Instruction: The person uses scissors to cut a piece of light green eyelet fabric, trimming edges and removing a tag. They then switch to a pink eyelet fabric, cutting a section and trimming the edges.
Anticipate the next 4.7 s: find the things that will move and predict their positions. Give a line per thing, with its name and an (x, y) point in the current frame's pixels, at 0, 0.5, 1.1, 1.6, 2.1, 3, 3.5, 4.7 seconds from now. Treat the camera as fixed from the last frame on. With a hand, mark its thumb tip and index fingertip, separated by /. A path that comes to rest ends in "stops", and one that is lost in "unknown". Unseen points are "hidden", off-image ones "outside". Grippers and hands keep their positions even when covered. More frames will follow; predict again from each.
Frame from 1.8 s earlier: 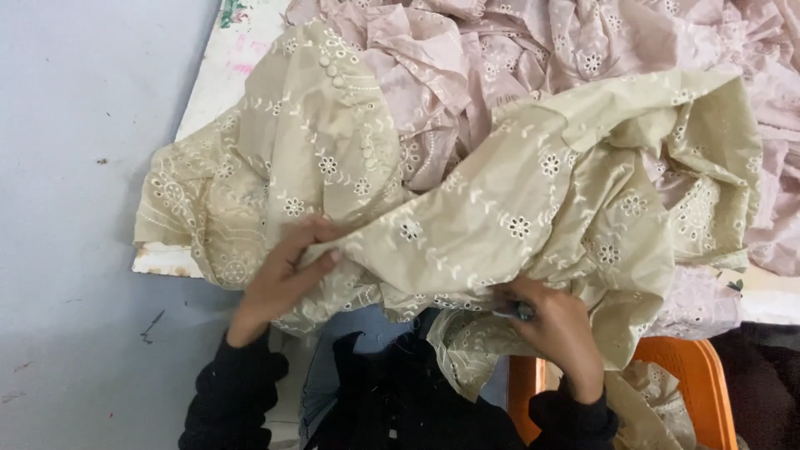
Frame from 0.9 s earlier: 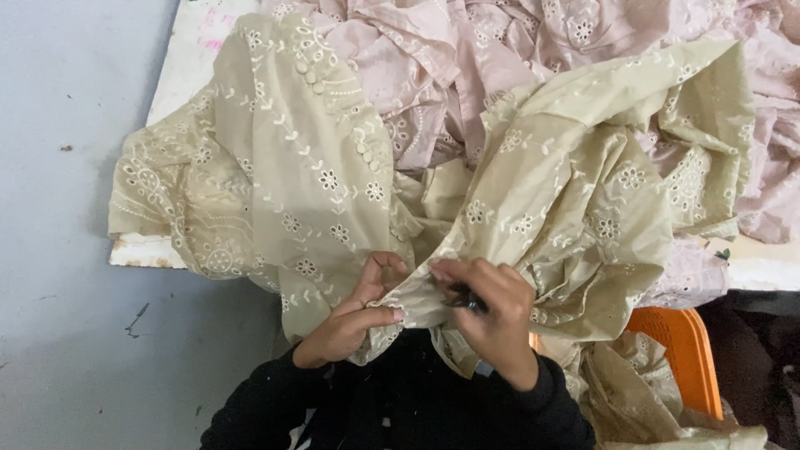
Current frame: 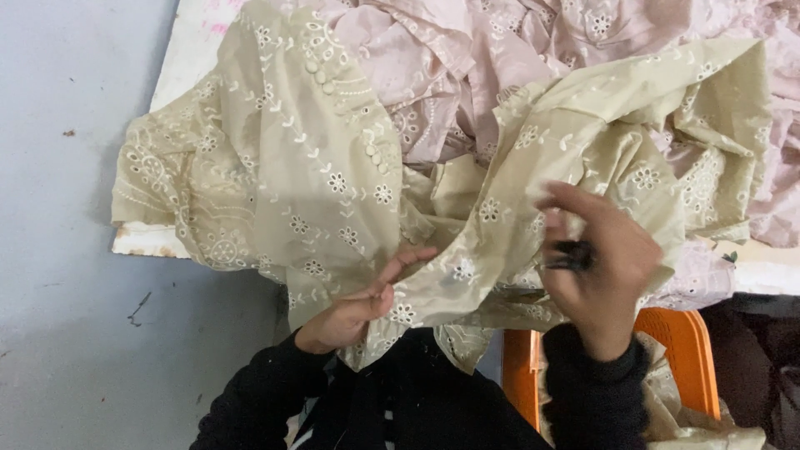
light green eyelet garment: (450, 200) (445, 220) (423, 143) (415, 161) (418, 163) (406, 176) (402, 171) (412, 184)
black and teal thread snips: (570, 256) (621, 160) (546, 251) (511, 293) (493, 306) (487, 340) (453, 266) (593, 244)
left hand: (390, 299)/(427, 258) (289, 218)/(315, 190) (192, 115)/outside (443, 277)/(459, 244) (455, 281)/(457, 274) (398, 257)/(385, 219) (409, 274)/(409, 248) (319, 243)/(313, 210)
right hand: (543, 223)/(543, 196) (606, 205)/(603, 190) (523, 241)/(526, 222) (494, 279)/(497, 257) (487, 277)/(482, 261) (479, 337)/(467, 315) (405, 263)/(414, 231) (584, 214)/(580, 214)

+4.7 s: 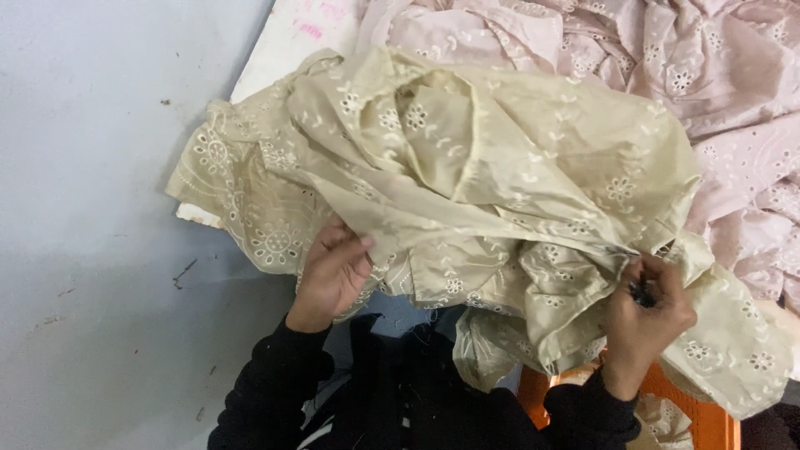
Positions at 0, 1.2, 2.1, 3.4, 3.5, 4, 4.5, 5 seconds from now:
light green eyelet garment: (469, 200) (476, 211) (463, 210) (471, 202) (474, 200) (471, 190) (456, 202) (451, 197)
black and teal thread snips: (642, 294) hidden (548, 321) (473, 271) (477, 270) (496, 262) (402, 234) (426, 240)
left hand: (370, 241)/(370, 208) (399, 272)/(407, 251) (387, 306)/(399, 268) (333, 233)/(321, 215) (385, 202)/(395, 197) (394, 234)/(396, 232) (398, 259)/(392, 267) (247, 292)/(231, 261)
right hand: (638, 262)/(634, 261) (431, 306)/(428, 299) (522, 302)/(510, 309) (446, 265)/(450, 229) (447, 264)/(454, 228) (462, 270)/(487, 234) (419, 244)/(409, 228) (461, 225)/(431, 206)

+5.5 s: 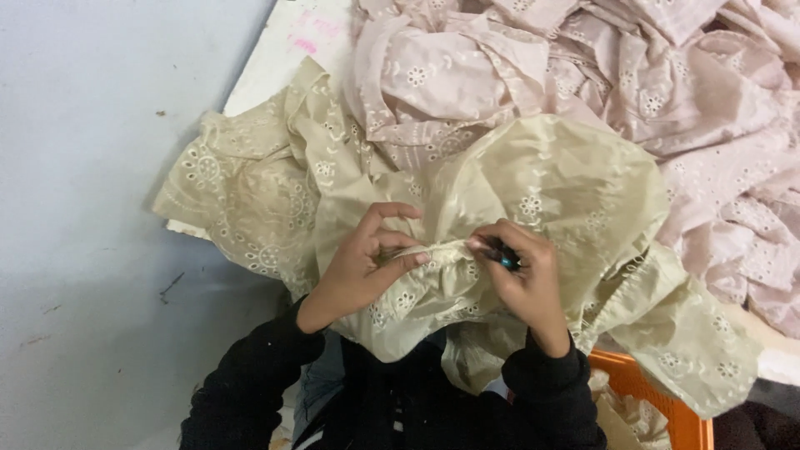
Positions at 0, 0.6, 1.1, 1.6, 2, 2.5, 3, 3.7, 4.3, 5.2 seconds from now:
light green eyelet garment: (456, 225) (478, 214) (482, 215) (480, 212) (476, 219) (475, 229) (470, 226) (468, 228) (466, 223) (460, 230)
black and teal thread snips: (500, 252) (489, 251) (474, 268) (492, 255) (512, 291) (492, 324) (523, 298) (435, 279) (448, 284) (474, 330)
left hand: (420, 261)/(417, 218) (435, 262)/(460, 258) (438, 262)/(460, 234) (433, 264)/(445, 226) (426, 259)/(434, 221) (439, 290)/(460, 255) (404, 251)/(418, 209) (415, 267)/(432, 230) (391, 264)/(396, 247) (409, 300)/(391, 337)
right hand: (465, 246)/(467, 243) (459, 241)/(461, 241) (445, 266)/(471, 246) (447, 266)/(462, 250) (478, 273)/(469, 266) (469, 320)/(452, 320) (489, 302)/(503, 273) (447, 276)/(448, 272) (443, 267)/(441, 269) (444, 307)/(447, 303)

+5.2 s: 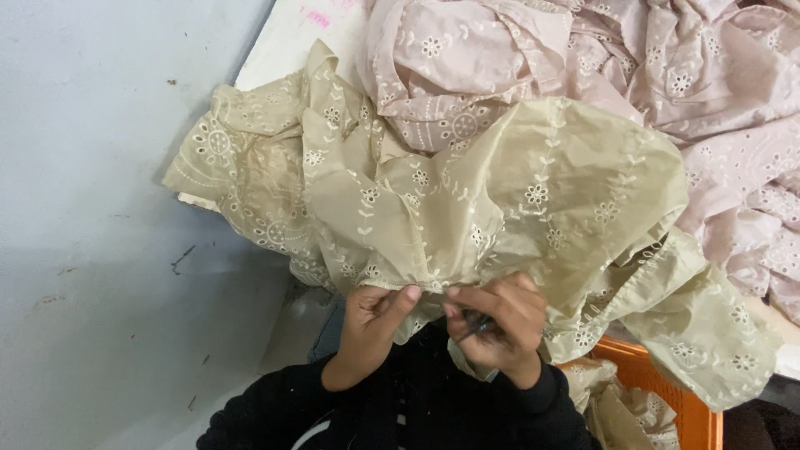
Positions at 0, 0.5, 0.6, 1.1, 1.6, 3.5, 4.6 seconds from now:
light green eyelet garment: (469, 222) (469, 224) (466, 223) (467, 218) (465, 220) (416, 186) (476, 173)
black and teal thread snips: (479, 325) (483, 344) (495, 361) (469, 309) (450, 334) (587, 339) (701, 274)
left hand: (415, 291)/(395, 327) (430, 303)/(432, 314) (426, 293)/(407, 331) (435, 295)/(447, 297) (437, 303)/(445, 306) outside (558, 30)/(564, 42)
right hand: (450, 300)/(452, 296) (450, 321)/(449, 327) (456, 355)/(460, 336) (459, 310)/(483, 301) (457, 310)/(463, 293) (558, 300)/(598, 304) (710, 250)/(725, 224)

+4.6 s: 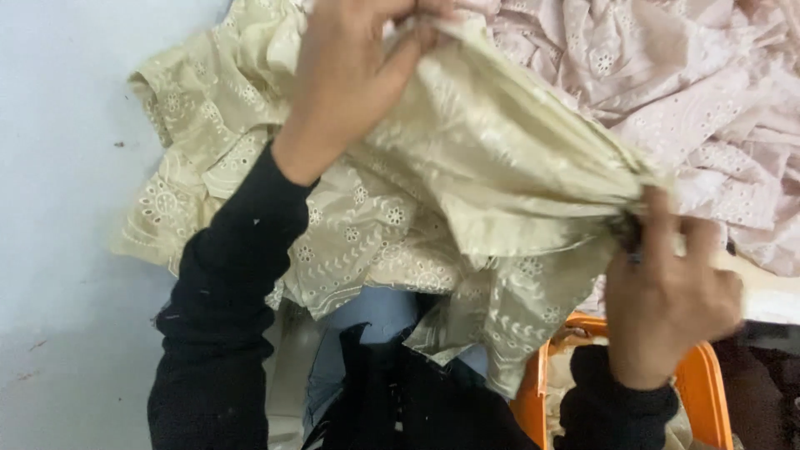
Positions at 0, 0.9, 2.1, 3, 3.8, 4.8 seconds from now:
light green eyelet garment: (406, 175) (340, 167) (343, 190) (330, 197) (328, 198) (320, 205)
black and teal thread snips: (629, 233) (455, 335) (496, 253) (400, 309) (449, 300) (383, 312)
left hand: (442, 35)/(450, 44) (385, 232)/(384, 240) (389, 298)/(397, 295) (370, 344)/(384, 332) (402, 296)/(371, 273) (367, 316)/(354, 297)
right hand: (633, 209)/(639, 183) (455, 319)/(439, 284) (477, 240)/(488, 233) (398, 309)/(425, 306) (412, 301)/(421, 277) (400, 302)/(409, 304)

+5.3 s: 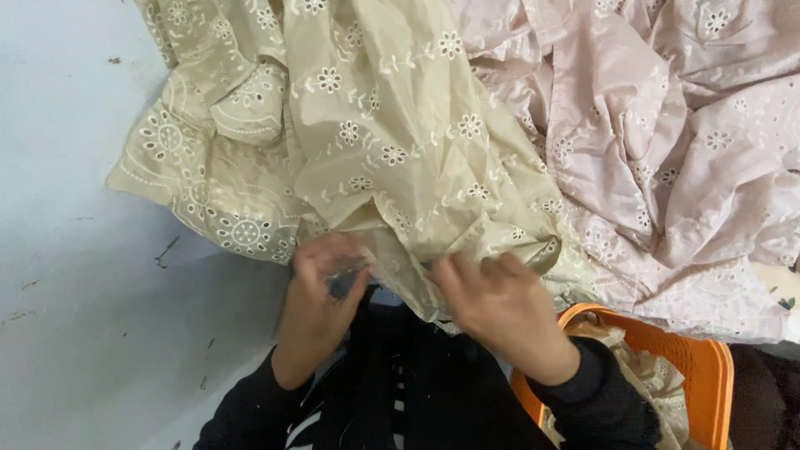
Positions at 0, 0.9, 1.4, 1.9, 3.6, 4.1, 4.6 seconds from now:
light green eyelet garment: (360, 153) (357, 152) (357, 151) (360, 168) hidden (466, 114) (469, 111)
black and teal thread snips: (441, 288) (485, 300) (461, 294) (578, 242) hidden (611, 236) (501, 288)
left hand: (374, 276)/(349, 243) (432, 290)/(399, 230) (436, 295)/(400, 234) (354, 287)/(358, 228) (415, 81)/(393, 43) (385, 263)/(397, 257) (421, 270)/(435, 207)
right hand: (443, 266)/(455, 272) (461, 299)/(490, 282) (448, 289)/(473, 291) (530, 230)/(579, 198) unknown

